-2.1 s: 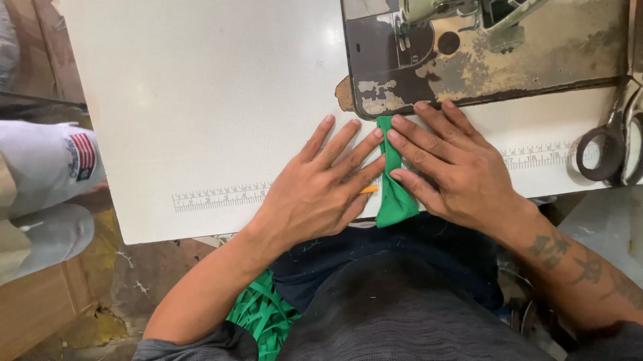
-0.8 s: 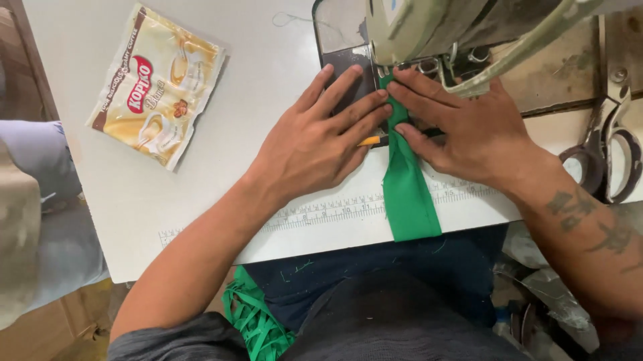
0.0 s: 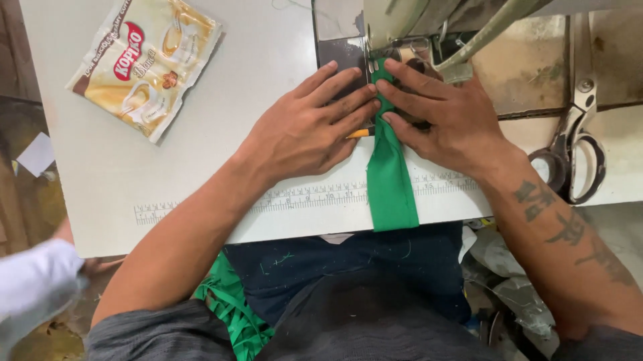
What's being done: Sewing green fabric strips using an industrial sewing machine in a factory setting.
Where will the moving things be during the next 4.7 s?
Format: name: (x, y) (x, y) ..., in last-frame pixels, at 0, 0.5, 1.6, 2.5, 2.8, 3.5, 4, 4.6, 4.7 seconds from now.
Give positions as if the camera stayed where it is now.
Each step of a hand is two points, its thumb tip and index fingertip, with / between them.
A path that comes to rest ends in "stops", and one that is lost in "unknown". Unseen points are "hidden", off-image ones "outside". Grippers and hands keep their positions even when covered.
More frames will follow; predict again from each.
green fabric strip: (387, 150) (388, 151) (387, 151) (387, 151) (385, 162) (396, 187) (397, 184) (393, 189) (392, 180)
cigarette with orange filter: (358, 133) (347, 75) (294, 54) (603, 50) (598, 63) stops
left hand: (366, 139)/(379, 103) (329, 85)/(356, 63) (300, 60)/(288, 73) (378, 267)/(365, 252) (389, 244)/(382, 237) (398, 275)/(396, 257) (397, 269)/(393, 253) (379, 226)/(392, 197) (379, 228)/(389, 199)
right hand: (391, 117)/(379, 84) (393, 115)/(382, 85) (435, 107)/(436, 82) (599, 75)/(619, 77) (550, 191)/(537, 201) (411, 257)/(395, 225) (403, 254)/(390, 220) (411, 282)/(399, 257) (388, 289)/(387, 263)

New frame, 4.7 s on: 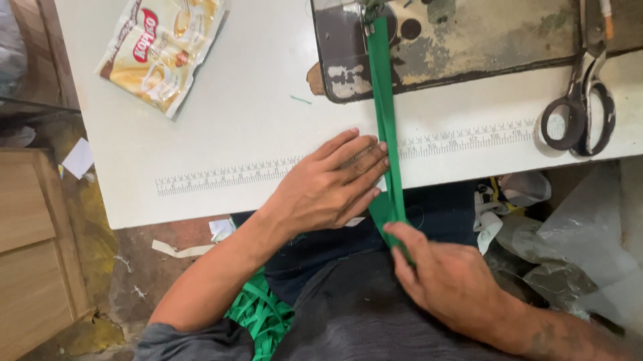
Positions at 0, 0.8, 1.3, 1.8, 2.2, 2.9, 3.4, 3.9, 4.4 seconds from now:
green fabric strip: (389, 140) (389, 123) (389, 112) (387, 100) (391, 99) (397, 146) (392, 143) (394, 140) (391, 144)
left hand: (380, 191)/(390, 163) (381, 201)/(395, 159) (379, 197)/(396, 160) (366, 148)/(386, 114) (365, 119)/(384, 88) (396, 229)/(390, 216) (394, 237)/(392, 222) (378, 169)/(385, 139) (386, 187)/(396, 150)
right hand: (394, 253)/(390, 226) (396, 148)/(379, 109) (400, 157)/(385, 125) (399, 111)/(378, 81) (398, 86)/(378, 51) (412, 206)/(429, 160) (410, 208)/(387, 180) (403, 212)/(390, 177) (447, 177)/(466, 136)

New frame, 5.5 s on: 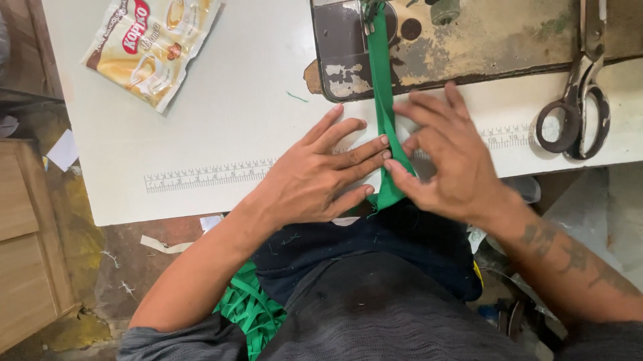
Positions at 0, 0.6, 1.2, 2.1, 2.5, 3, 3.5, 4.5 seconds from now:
green fabric strip: (386, 118) (387, 117) (384, 115) (386, 112) (386, 108) (385, 102) (385, 103) (385, 133)
left hand: (375, 189)/(390, 153) (375, 190)/(387, 157) (370, 179)/(383, 142) (369, 184)/(388, 141) (368, 190)/(385, 151) (361, 139)/(379, 109) (371, 126)/(382, 90) (386, 225)/(386, 212)
right hand: (386, 163)/(403, 154) (386, 169)/(384, 100) (386, 167)/(384, 98) (391, 156)/(394, 87) (381, 174)/(379, 115) (380, 136)/(374, 72) (384, 126)/(394, 56) (400, 205)/(382, 180)

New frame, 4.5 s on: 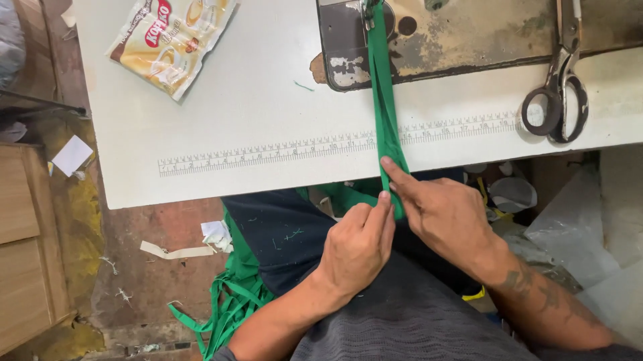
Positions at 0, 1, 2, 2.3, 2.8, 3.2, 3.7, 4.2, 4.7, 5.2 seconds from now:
green fabric strip: (387, 120) (385, 103) (385, 94) (388, 86) (388, 86) (393, 126) (389, 126) (393, 122) (387, 105) (389, 103)
left hand: (388, 208)/(388, 194) (378, 155)/(384, 123) (373, 165)/(387, 137) (371, 130)/(385, 105) (385, 141)/(391, 100) (390, 207)/(384, 193) (389, 215)/(390, 197) (384, 164)/(392, 135) (378, 164)/(388, 135) (378, 169)/(388, 139)
right hand: (402, 189)/(384, 166) (392, 132)/(380, 89) (384, 145)/(385, 113) (385, 107)/(386, 90) (383, 123)/(408, 75) (407, 181)/(432, 140) (408, 190)/(382, 159) (411, 194)/(388, 161) (386, 121)/(382, 67) (390, 146)/(384, 88)

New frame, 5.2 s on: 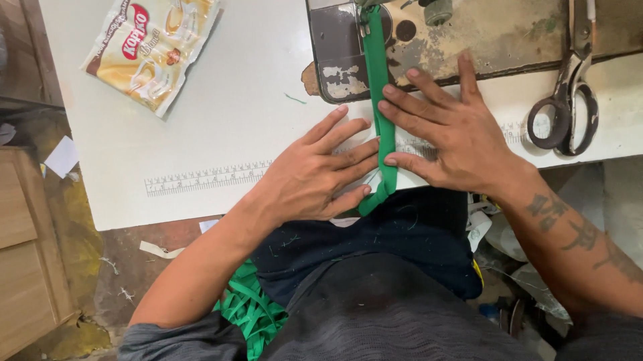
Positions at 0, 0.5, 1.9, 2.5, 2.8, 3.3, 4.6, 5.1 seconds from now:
green fabric strip: (384, 118) (382, 106) (385, 132) (387, 136) (390, 134) (384, 116) stops
left hand: (373, 189)/(383, 156) (371, 196)/(384, 163) (387, 225)/(377, 206) (391, 233)/(389, 216) (383, 177)/(389, 148) (377, 181)/(386, 145) (373, 183)/(389, 139) (375, 188)/(392, 147)
right hand: (386, 161)/(378, 103) (381, 181)/(379, 125) (397, 193)/(426, 168) (402, 199)/(384, 172) (405, 201)/(385, 173) (378, 126)/(376, 95) (392, 138)/(387, 89) (382, 152)/(381, 96)

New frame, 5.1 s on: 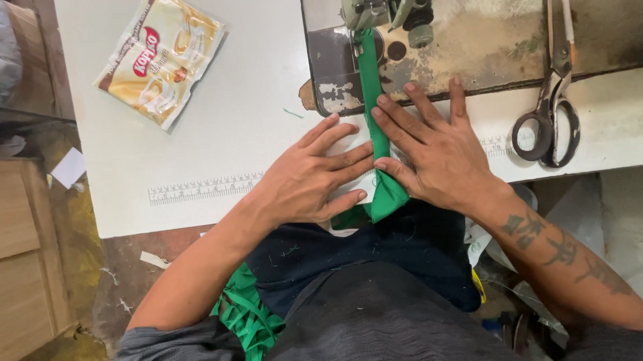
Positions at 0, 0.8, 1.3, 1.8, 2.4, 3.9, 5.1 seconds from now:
green fabric strip: (378, 128) (374, 111) (375, 130) (379, 148) (380, 143) (376, 119) (378, 145)
left hand: (367, 197)/(383, 157) (356, 143)/(369, 109) (355, 226)/(353, 231) (387, 240)/(378, 221) (377, 188)/(380, 158) (364, 167)/(372, 130) (386, 240)/(376, 222)
right hand: (375, 163)/(372, 109) (366, 128)/(363, 68) (389, 191)/(405, 190) (398, 211)/(373, 181) (406, 216)/(376, 183) (378, 151)/(367, 95) (399, 214)/(385, 180)

